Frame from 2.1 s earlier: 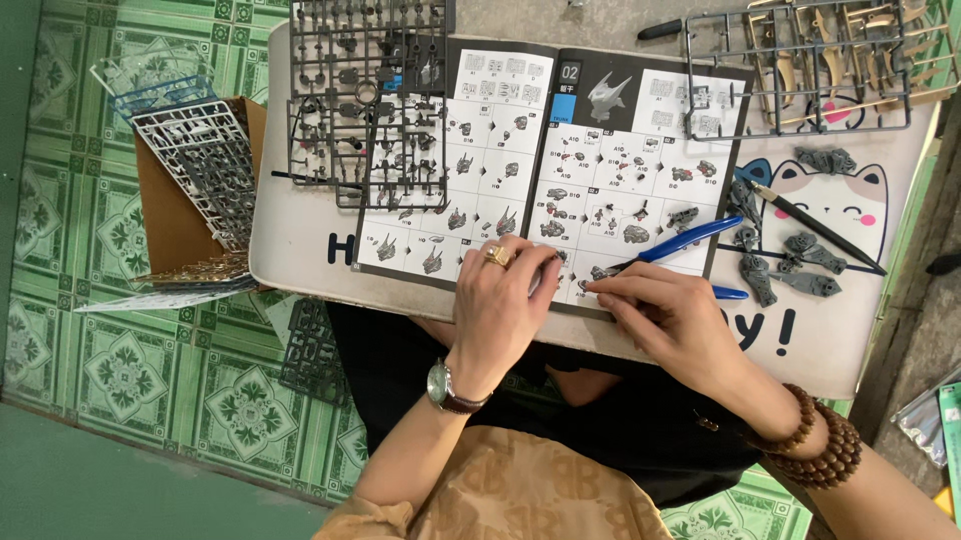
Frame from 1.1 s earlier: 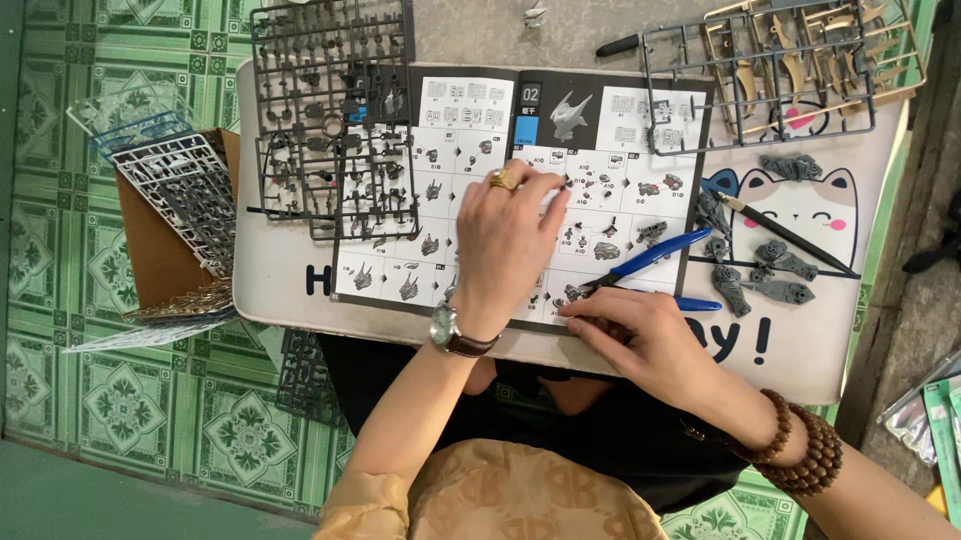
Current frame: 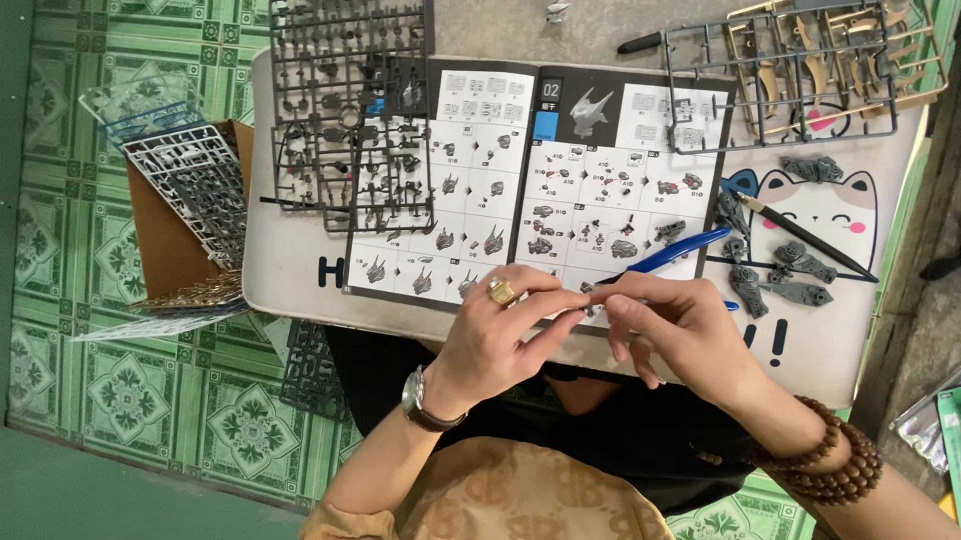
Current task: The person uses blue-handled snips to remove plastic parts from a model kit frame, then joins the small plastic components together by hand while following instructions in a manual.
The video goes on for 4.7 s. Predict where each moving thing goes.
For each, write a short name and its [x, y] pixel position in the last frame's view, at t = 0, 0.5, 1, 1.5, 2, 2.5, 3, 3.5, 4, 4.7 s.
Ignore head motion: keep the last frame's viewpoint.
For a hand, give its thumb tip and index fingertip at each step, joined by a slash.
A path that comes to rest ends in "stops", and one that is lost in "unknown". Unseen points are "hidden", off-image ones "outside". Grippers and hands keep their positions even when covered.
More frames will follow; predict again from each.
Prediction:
small dark gray plastic model part: [592, 306] [600, 318] [608, 300] [599, 305] [599, 310] [598, 314] [602, 327] [601, 339] [595, 346] [611, 344]
left hand: [579, 311]/[583, 302] [589, 315]/[599, 308] [598, 319]/[601, 302] [589, 310]/[594, 305] [590, 316]/[598, 310] [590, 324]/[600, 310] [590, 331]/[604, 324] [590, 342]/[595, 337] [589, 344]/[589, 346] [594, 347]/[602, 336]
right hand: [616, 305]/[590, 303] [612, 319]/[588, 313] [618, 301]/[606, 299] [607, 307]/[597, 302] [607, 311]/[597, 310] [606, 318]/[595, 315] [609, 330]/[599, 330] [607, 344]/[604, 347] [607, 353]/[600, 358] [618, 356]/[617, 337]

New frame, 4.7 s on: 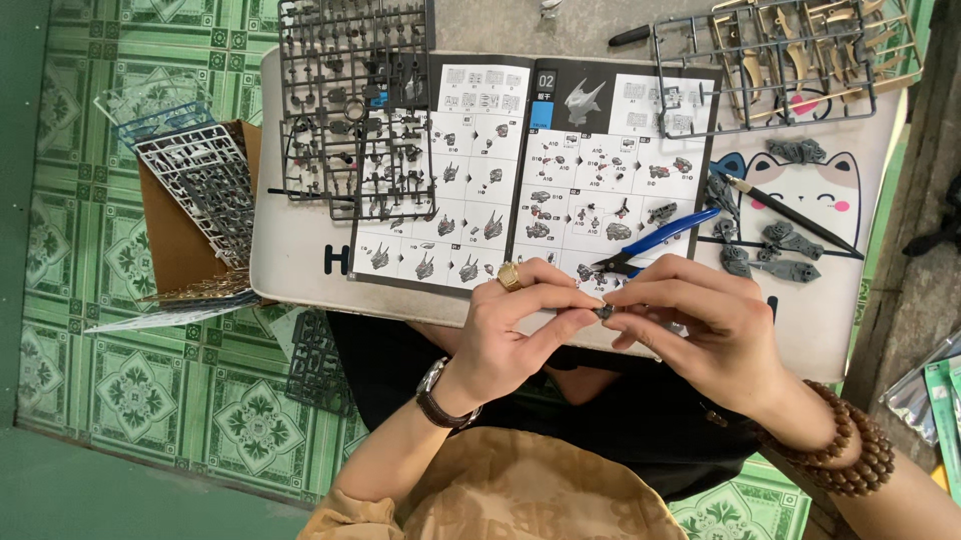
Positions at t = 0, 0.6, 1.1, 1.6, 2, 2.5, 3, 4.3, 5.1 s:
small dark gray plastic model part: [604, 310] [608, 319] [611, 329] [607, 335] [606, 333] [601, 327] [598, 331] [605, 352] [602, 340]
left hand: [588, 314]/[596, 304] [590, 323]/[593, 307] [598, 330]/[600, 317] [595, 342]/[594, 328] [597, 339]/[593, 334] [592, 335]/[588, 330] [592, 330]/[591, 328] [583, 362]/[595, 339] [598, 353]/[594, 342]
right hand: [610, 322]/[609, 303] [615, 326]/[616, 312] [623, 327]/[630, 356] [619, 341]/[620, 362] [616, 339]/[606, 346] [609, 334]/[610, 334] [601, 324]/[596, 322] [616, 363]/[609, 338] [629, 357]/[618, 321]

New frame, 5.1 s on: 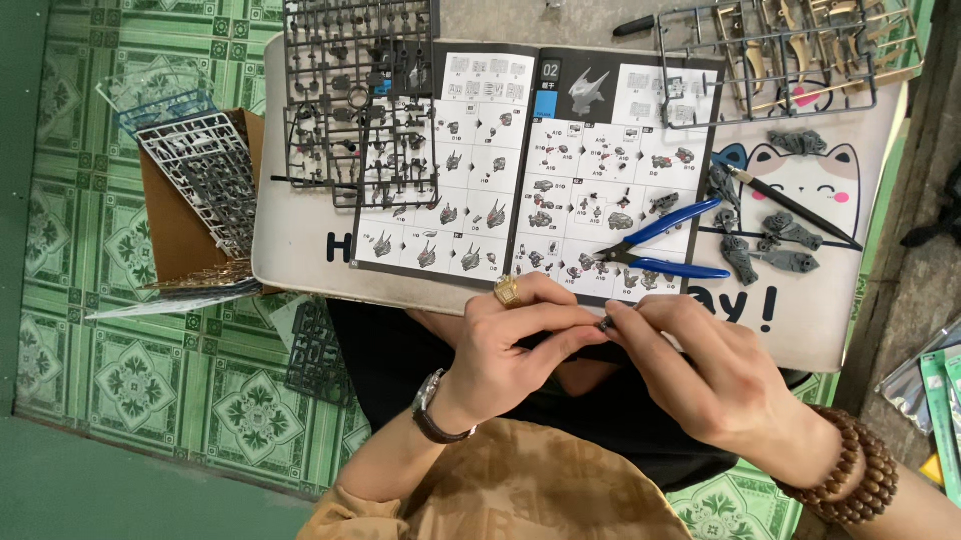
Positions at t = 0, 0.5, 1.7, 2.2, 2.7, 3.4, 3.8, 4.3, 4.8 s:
small dark gray plastic model part: [605, 322] [594, 342] [601, 320] hidden hidden hidden [594, 344] [582, 346] [578, 335]
left hand: [601, 335]/[597, 325] [590, 355]/[591, 339] [590, 319]/[603, 314] [590, 339]/[594, 332] [588, 326]/[593, 318] [603, 332]/[608, 333] [588, 344]/[585, 337] [581, 355]/[570, 349] [578, 339]/[569, 334]
right hand: [632, 339]/[622, 303] [618, 355]/[609, 321] [626, 337]/[620, 308] [618, 348]/[601, 344] [619, 331]/[597, 314] [625, 332]/[607, 337] [608, 350]/[591, 351] [593, 348]/[578, 358] [591, 340]/[572, 340]

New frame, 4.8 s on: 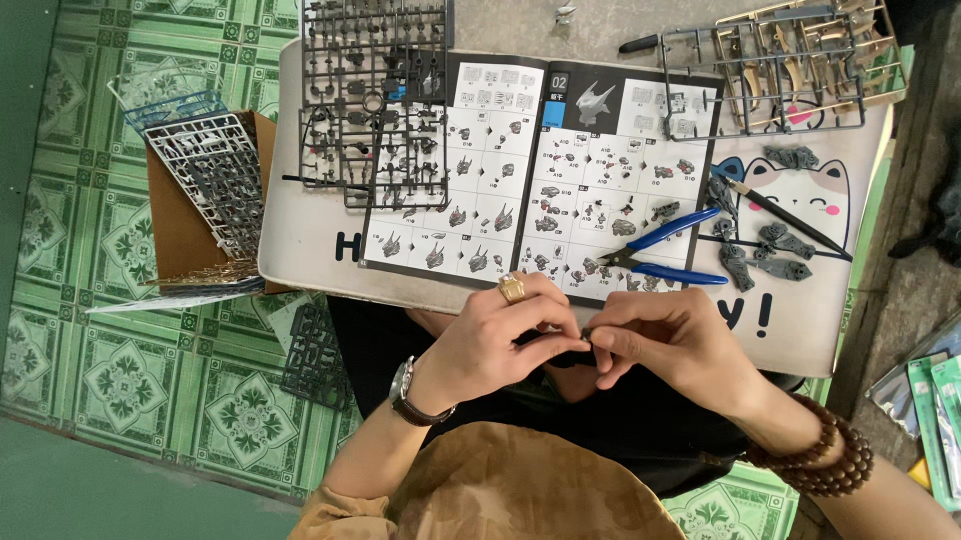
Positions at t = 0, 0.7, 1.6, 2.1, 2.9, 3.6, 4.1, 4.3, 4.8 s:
small dark gray plastic model part: [586, 334] [593, 325] [586, 303] [590, 202] [567, 171] stops
small gray plastic joint piece: hidden hidden hidden hidden [597, 166] [625, 234] [617, 243] stops
left hand: [586, 337]/[578, 333] [588, 321]/[592, 316] [583, 306]/[588, 295] [523, 249]/[535, 229] [519, 247]/[530, 238] [593, 236]/[603, 222] [608, 248]/[613, 229] [608, 245]/[613, 232] [591, 237]/[604, 218]
right hand: [598, 340]/[580, 340] [597, 330]/[592, 322] [610, 310]/[595, 313] [601, 206]/[600, 204] [603, 181]/[600, 168] [639, 241]/[627, 225] [629, 251]/[616, 240] stops

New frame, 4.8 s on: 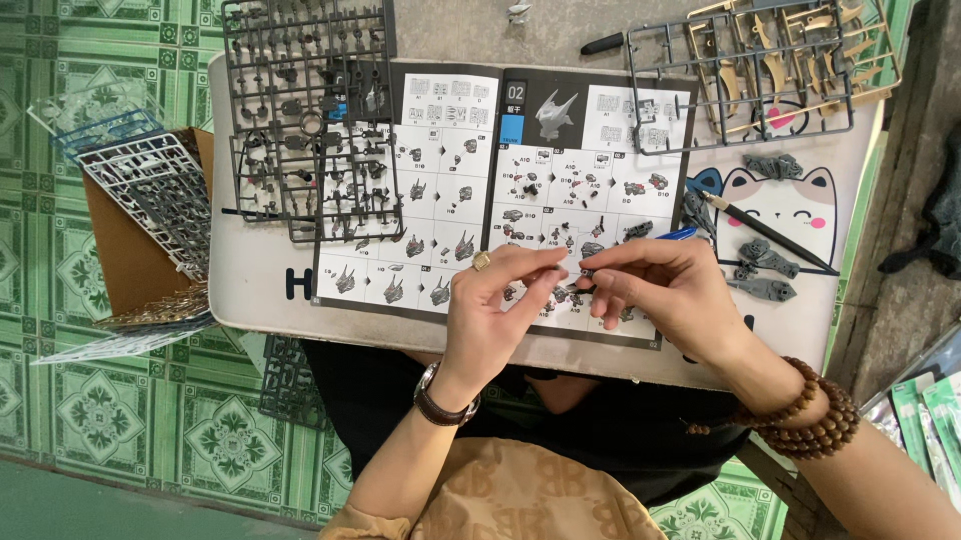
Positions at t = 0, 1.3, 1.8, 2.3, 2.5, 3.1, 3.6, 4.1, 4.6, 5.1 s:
small gray plastic joint piece: [587, 273] [580, 290] [578, 301] [577, 301] [577, 300] [574, 297] [570, 303] [575, 315] [571, 334] [570, 327]
left hand: [554, 275]/[566, 257] [563, 299]/[571, 288] [559, 310]/[570, 301] [559, 310]/[567, 299] [558, 308]/[570, 301] [558, 304]/[565, 294] [554, 308]/[561, 300] [562, 317]/[569, 314] [561, 340]/[562, 336] [555, 333]/[566, 327]
right hand: [598, 283]/[587, 265] [587, 303]/[582, 284] [586, 313]/[576, 294] [586, 312]/[577, 296] [584, 311]/[575, 296] [581, 311]/[572, 296] [578, 321]/[572, 306] [583, 323]/[579, 319] [582, 343]/[577, 334] [579, 336]/[574, 327]

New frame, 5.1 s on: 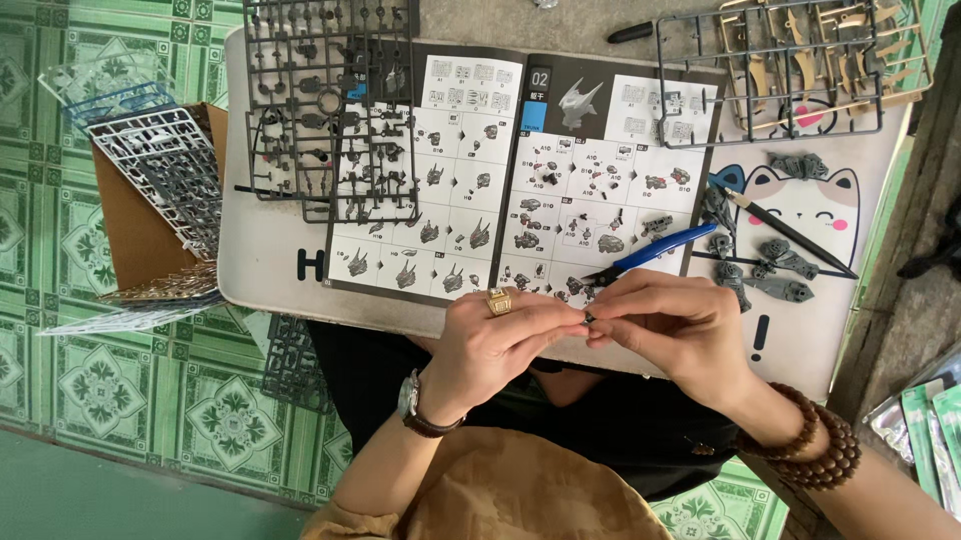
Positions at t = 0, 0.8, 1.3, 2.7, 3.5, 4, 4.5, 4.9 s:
small gray plastic joint piece: [589, 318] [606, 327] [587, 318] [580, 330] [579, 333] [573, 340] [584, 360] [590, 371]
left hand: [573, 323]/[586, 317] [597, 339]/[602, 323] [585, 332]/[589, 310] [580, 339]/[583, 323] [572, 340]/[577, 330] [566, 345]/[571, 341] [570, 362]/[572, 354] [574, 368]/[581, 362]
right hand: [597, 327]/[592, 318] [609, 335]/[614, 331] [600, 329]/[598, 342] [586, 338]/[590, 338] [588, 333]/[583, 336] [590, 353]/[579, 336] [597, 367]/[592, 358] [601, 374]/[599, 369]

